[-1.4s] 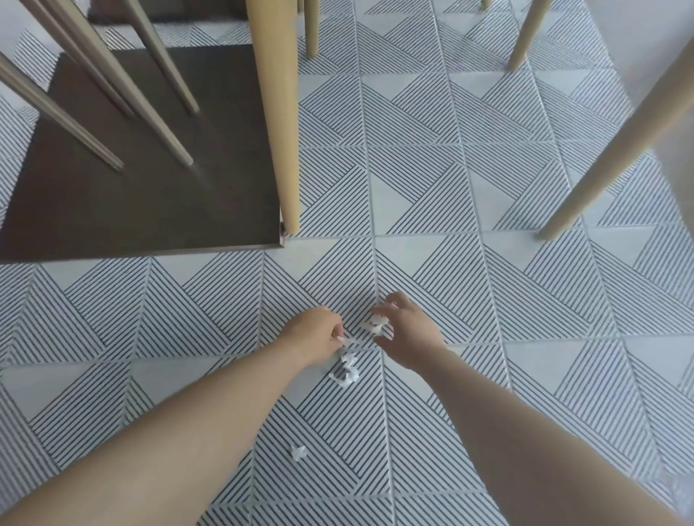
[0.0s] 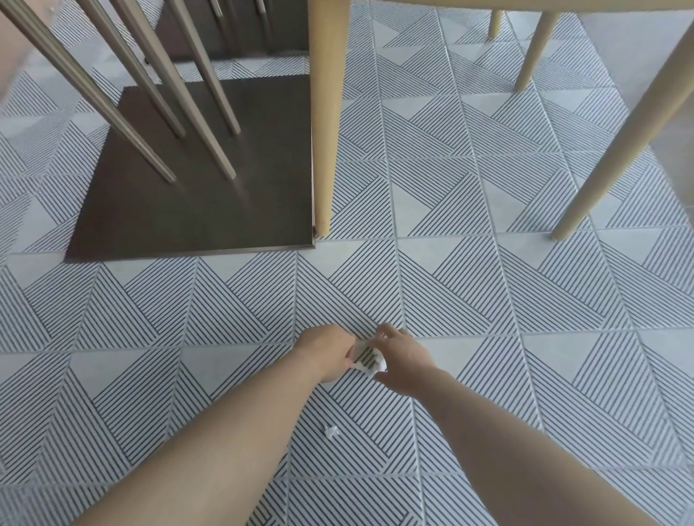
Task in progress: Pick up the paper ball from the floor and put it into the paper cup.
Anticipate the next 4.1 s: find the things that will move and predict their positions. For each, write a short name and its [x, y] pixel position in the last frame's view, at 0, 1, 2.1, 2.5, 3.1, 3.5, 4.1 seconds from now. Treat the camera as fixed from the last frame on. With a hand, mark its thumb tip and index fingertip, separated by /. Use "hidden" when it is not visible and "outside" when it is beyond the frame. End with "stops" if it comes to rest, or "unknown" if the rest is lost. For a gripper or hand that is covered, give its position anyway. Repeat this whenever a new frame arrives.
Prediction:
white crumpled paper piece: [354, 351] [314, 376] [370, 342] [382, 332] [389, 333] [396, 223] hidden
white paper ball: hidden [397, 319] [397, 323] [399, 320] [407, 336] [474, 229] hidden
white paper ball: [370, 359] [388, 330] [389, 330] [392, 326] [396, 334] [425, 227] hidden
left hand: [352, 355]/[348, 356] [303, 368]/[303, 373] [367, 337]/[362, 341] [388, 341]/[384, 312] [389, 333]/[389, 330] [428, 237]/[425, 225] unknown
right hand: [375, 373]/[367, 343] [374, 386]/[355, 367] [411, 329]/[395, 314] [401, 339]/[400, 301] [402, 336]/[397, 331] [460, 243]/[446, 227] unknown

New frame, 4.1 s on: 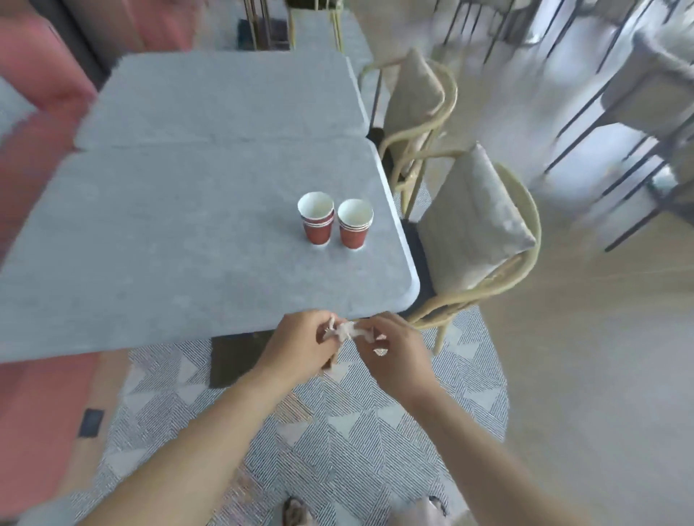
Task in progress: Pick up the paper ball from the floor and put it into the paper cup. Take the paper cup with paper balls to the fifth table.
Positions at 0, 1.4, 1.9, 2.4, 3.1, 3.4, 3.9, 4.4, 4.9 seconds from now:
white crumpled paper piece: [331, 329] [306, 204] hidden hidden hidden hidden hidden hidden hidden
white paper ball: [371, 338] [332, 196] [351, 196] hidden hidden hidden hidden hidden hidden
white paper ball: [346, 330] [316, 202] hidden hidden hidden hidden hidden hidden hidden
stack of red paper cups: [317, 218] [317, 218] [317, 218] [317, 216] [343, 204] [394, 203] [539, 263] outside hidden
stack of red paper cups: [355, 223] [355, 223] [355, 223] [353, 218] [382, 201] [425, 224] [593, 314] hidden hidden
left hand: [342, 335]/[343, 330] [307, 207]/[314, 192] [328, 211]/[329, 209] [318, 216]/[323, 214] [344, 192]/[357, 185] [394, 192]/[411, 189] [552, 262]/[577, 260] unknown
right hand: [359, 339]/[354, 329] [326, 197]/[319, 183] [343, 195]/[340, 191] [350, 225]/[345, 221] [385, 204]/[381, 194] [425, 229]/[424, 218] [605, 338]/[606, 308] unknown

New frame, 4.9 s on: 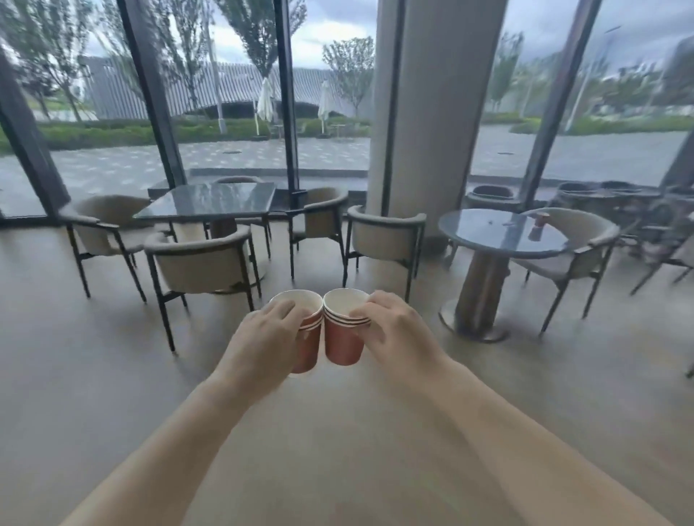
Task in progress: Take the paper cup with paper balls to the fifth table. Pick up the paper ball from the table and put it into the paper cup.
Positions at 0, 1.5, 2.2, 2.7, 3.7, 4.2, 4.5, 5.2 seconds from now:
stack of red paper cups: [300, 330] [469, 278] [513, 243] [513, 219] [516, 225] stops
stack of red paper cups: [345, 326] [491, 287] [530, 247] [527, 223] stops
left hand: [290, 342]/[306, 317] [467, 277]/[475, 272] [512, 241]/[519, 237] [511, 216]/[517, 213] [522, 220]/[522, 220] [524, 216]/[522, 216] [522, 213]/[521, 212] [508, 212]/[507, 212]
right hand: [360, 329]/[351, 316] [495, 285]/[495, 279] [535, 244]/[533, 241] [529, 221]/[529, 218] [533, 221]/[534, 221] [532, 220]/[531, 219] [533, 214]/[532, 213] [516, 212]/[512, 212]

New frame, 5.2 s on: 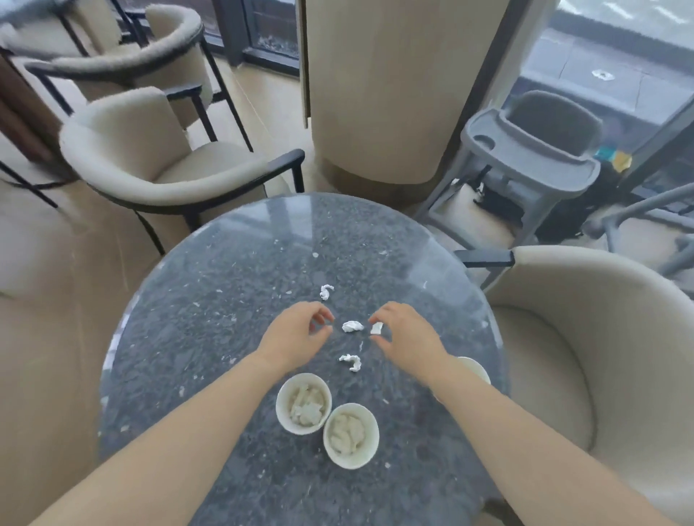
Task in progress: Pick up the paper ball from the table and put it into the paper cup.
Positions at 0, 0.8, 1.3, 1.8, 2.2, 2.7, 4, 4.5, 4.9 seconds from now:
stack of red paper cups: [351, 435] [351, 435] [351, 435] [351, 435] [351, 435] [351, 435] [357, 420] [422, 381] [448, 345]
single red paper cup: [471, 374] [471, 374] [471, 374] [471, 374] [471, 374] [471, 374] [462, 379] [442, 370] [446, 371]
white paper ball: [326, 292] [328, 292] [348, 333] [355, 346] [349, 351] [340, 362] hidden hidden hidden
white paper ball: [352, 325] [358, 322] [377, 325] [387, 328] [382, 323] [362, 373] hidden hidden hidden
twisted white paper piece: [377, 328] [377, 327] [376, 326] [383, 329] [388, 331] [371, 371] hidden hidden hidden
left hand: [330, 327]/[331, 322] [330, 302]/[332, 281] [352, 330]/[356, 323] [370, 366]/[363, 341] [350, 350]/[357, 345] [352, 365]/[351, 355] [369, 448]/[382, 414] [419, 390]/[437, 363] [446, 362]/[462, 332]
right hand: [371, 333]/[369, 321] [354, 315]/[356, 316] [382, 321]/[384, 321] [394, 326]/[393, 329] [387, 325]/[380, 316] [367, 377]/[365, 376] [445, 418]/[435, 399] [475, 400]/[468, 397] [478, 387]/[472, 377]

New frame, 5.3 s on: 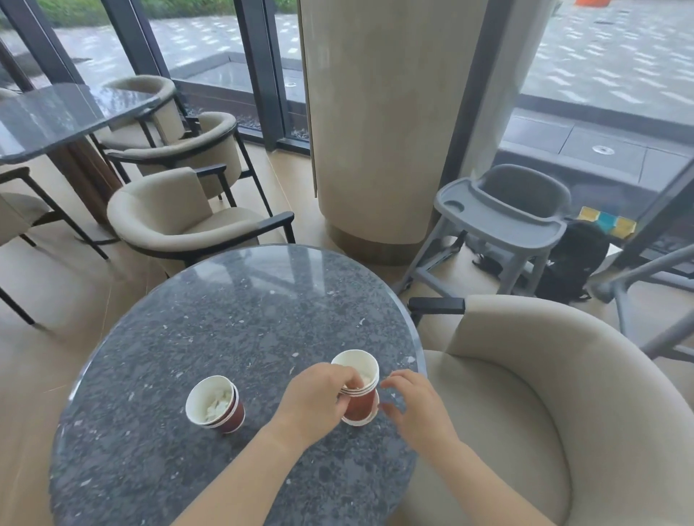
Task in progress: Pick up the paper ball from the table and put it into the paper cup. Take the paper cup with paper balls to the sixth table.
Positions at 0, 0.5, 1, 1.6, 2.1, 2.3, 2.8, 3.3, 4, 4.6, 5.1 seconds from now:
stack of red paper cups: [216, 405] [216, 405] [216, 405] [213, 406] [210, 396] [210, 384] [264, 404] outside hidden hidden hidden
stack of red paper cups: [357, 383] [362, 390] [317, 392] [271, 395] [257, 405] [264, 395] [319, 430] hidden hidden hidden hidden
single red paper cup: [361, 413] [361, 412] [318, 417] [272, 418] [258, 428] [266, 415] [324, 437] outside hidden hidden hidden
left hand: [348, 389]/[361, 380] [349, 400]/[362, 395] [274, 404]/[286, 400] [202, 419]/[221, 400] [211, 400]/[216, 389] [212, 386]/[218, 381] [270, 397]/[298, 388] unknown
right hand: [378, 405]/[380, 387] [369, 411]/[363, 394] [320, 404]/[318, 399] [276, 409]/[272, 402] [262, 409]/[264, 398] [268, 403]/[270, 387] [323, 455]/[327, 438] unknown

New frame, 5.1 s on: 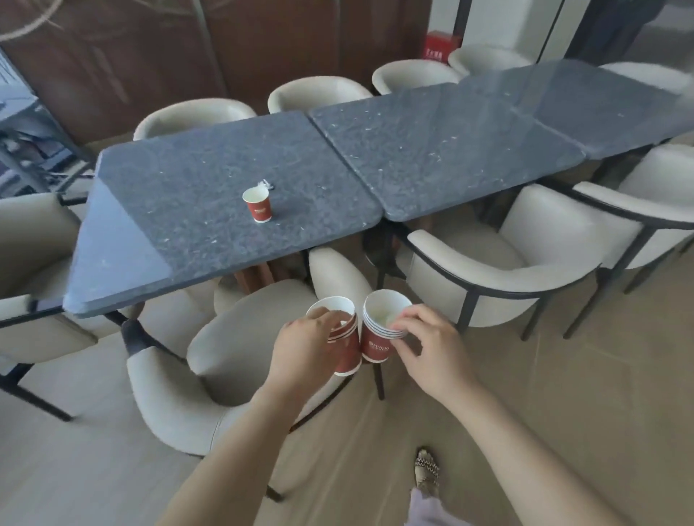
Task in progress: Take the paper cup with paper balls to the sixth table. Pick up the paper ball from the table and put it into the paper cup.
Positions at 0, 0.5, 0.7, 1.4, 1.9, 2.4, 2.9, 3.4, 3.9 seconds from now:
stack of red paper cups: [338, 335] [412, 258] [405, 241] [332, 191] [285, 197] [275, 181] [253, 160] [252, 172] [258, 182]
stack of red paper cups: [383, 324] [438, 246] [430, 231] [353, 185] [302, 187] [292, 179] [282, 179] [279, 177] [277, 174]
single red paper cup: [377, 347] [441, 262] [433, 246] [356, 197] [306, 197] [299, 187] [290, 185] [287, 182] hidden
left hand: [344, 339]/[349, 322] [418, 258]/[417, 245] [411, 240]/[410, 229] [339, 193]/[337, 186] [292, 198]/[286, 194] [276, 185]/[272, 179] [261, 171]/[257, 162] [258, 177]/[255, 173] [269, 182]/[247, 172]
right hand: [395, 341]/[392, 331] [451, 255]/[445, 247] [441, 237]/[435, 230] [366, 191]/[360, 186] [314, 193]/[312, 188] [298, 182]/[298, 181] [290, 180]/[287, 182] [290, 180]/[286, 179] [280, 176]/[275, 174]

